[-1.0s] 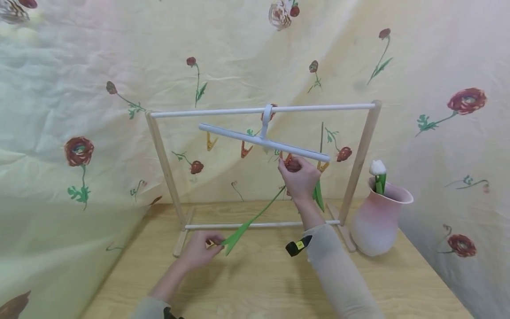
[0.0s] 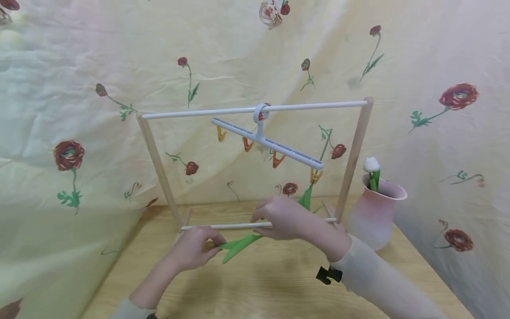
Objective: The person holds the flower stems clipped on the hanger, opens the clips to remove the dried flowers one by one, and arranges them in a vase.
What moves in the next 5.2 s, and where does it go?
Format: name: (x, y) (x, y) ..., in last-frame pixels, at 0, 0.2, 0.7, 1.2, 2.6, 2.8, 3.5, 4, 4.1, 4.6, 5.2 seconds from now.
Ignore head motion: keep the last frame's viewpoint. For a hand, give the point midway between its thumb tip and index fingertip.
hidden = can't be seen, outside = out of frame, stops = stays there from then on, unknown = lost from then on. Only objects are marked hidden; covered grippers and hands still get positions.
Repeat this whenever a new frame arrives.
yellow tulip with green leaves: (248, 240) (251, 242) (255, 247) (257, 252) (273, 230) (281, 217) (350, 136) (395, 124) (396, 126) (394, 146) (387, 164)
left hand: (231, 248) (232, 249) (237, 249) (240, 250) (255, 236) (254, 233) (269, 227) (276, 223) (278, 222) (290, 214) (294, 202)
right hand: (262, 228) (266, 235) (271, 249) (271, 253) (285, 228) (294, 216) (362, 138) (402, 124) (403, 126) (401, 148) (394, 167)

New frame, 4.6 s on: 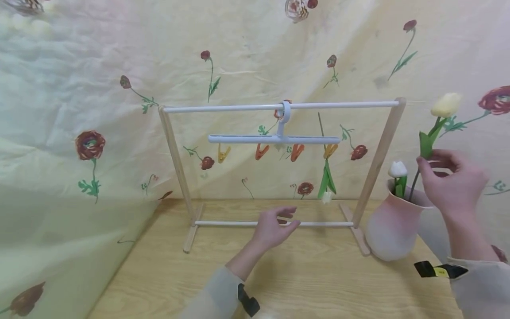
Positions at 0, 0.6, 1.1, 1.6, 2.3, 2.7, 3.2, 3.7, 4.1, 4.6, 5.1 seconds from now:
yellow tulip with green leaves: (426, 152) (416, 170) (411, 174) (421, 189) stops
cream tulip with green leaves: (327, 173) (327, 173) (327, 173) (327, 173) (327, 173) (327, 173) (318, 176) (323, 179) (325, 182) (324, 183) (315, 190)
left hand: (307, 216) (313, 204) (319, 191) (323, 193) (325, 193) (325, 191) (322, 190) (324, 196) (327, 202) (326, 202) (318, 209)
right hand: (434, 154) (424, 174) (420, 183) (427, 175) (338, 177) (336, 179) (333, 182) (341, 158) (339, 154) (336, 156) (332, 157)

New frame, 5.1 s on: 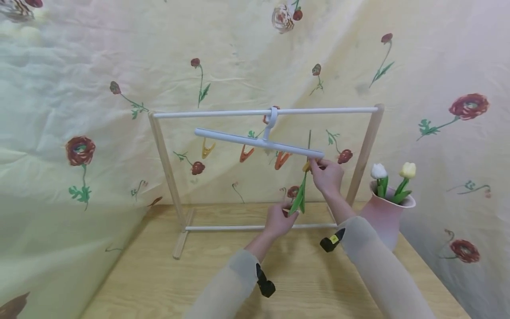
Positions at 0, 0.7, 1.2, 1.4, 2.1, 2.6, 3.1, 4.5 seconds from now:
cream tulip with green leaves: (302, 191) (282, 200) (273, 201) (267, 203) (262, 215) (262, 221) (264, 222) (266, 230)
white hanger with colored clips: (264, 144) (264, 142) (261, 141) (262, 142) (275, 142) stops
left hand: (306, 210) (285, 218) (273, 218) (266, 220) (255, 229) (253, 232) (252, 231) (247, 234)
right hand: (319, 160) (318, 162) (316, 164) (316, 164) (327, 164) (328, 169) (295, 199) (281, 233)

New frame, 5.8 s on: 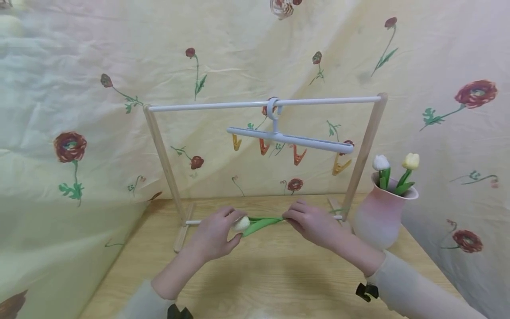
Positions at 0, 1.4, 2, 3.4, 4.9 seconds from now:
cream tulip with green leaves: (273, 221) (363, 131) (404, 121) (395, 147) (395, 178)
left hand: (252, 226) (277, 234) (292, 237) (311, 238) (347, 231)
right hand: (293, 220) (375, 143) (409, 129) (403, 155) (403, 179)

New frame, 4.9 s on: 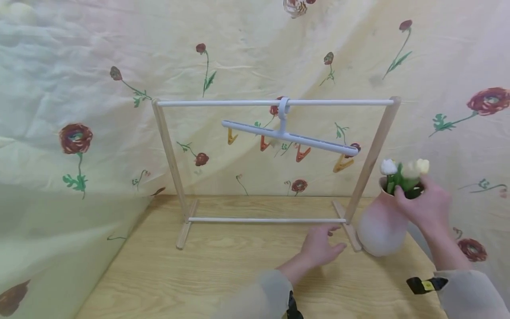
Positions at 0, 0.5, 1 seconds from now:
left hand: (353, 235) (371, 235) (380, 235)
right hand: (412, 185) (430, 185) (447, 202)

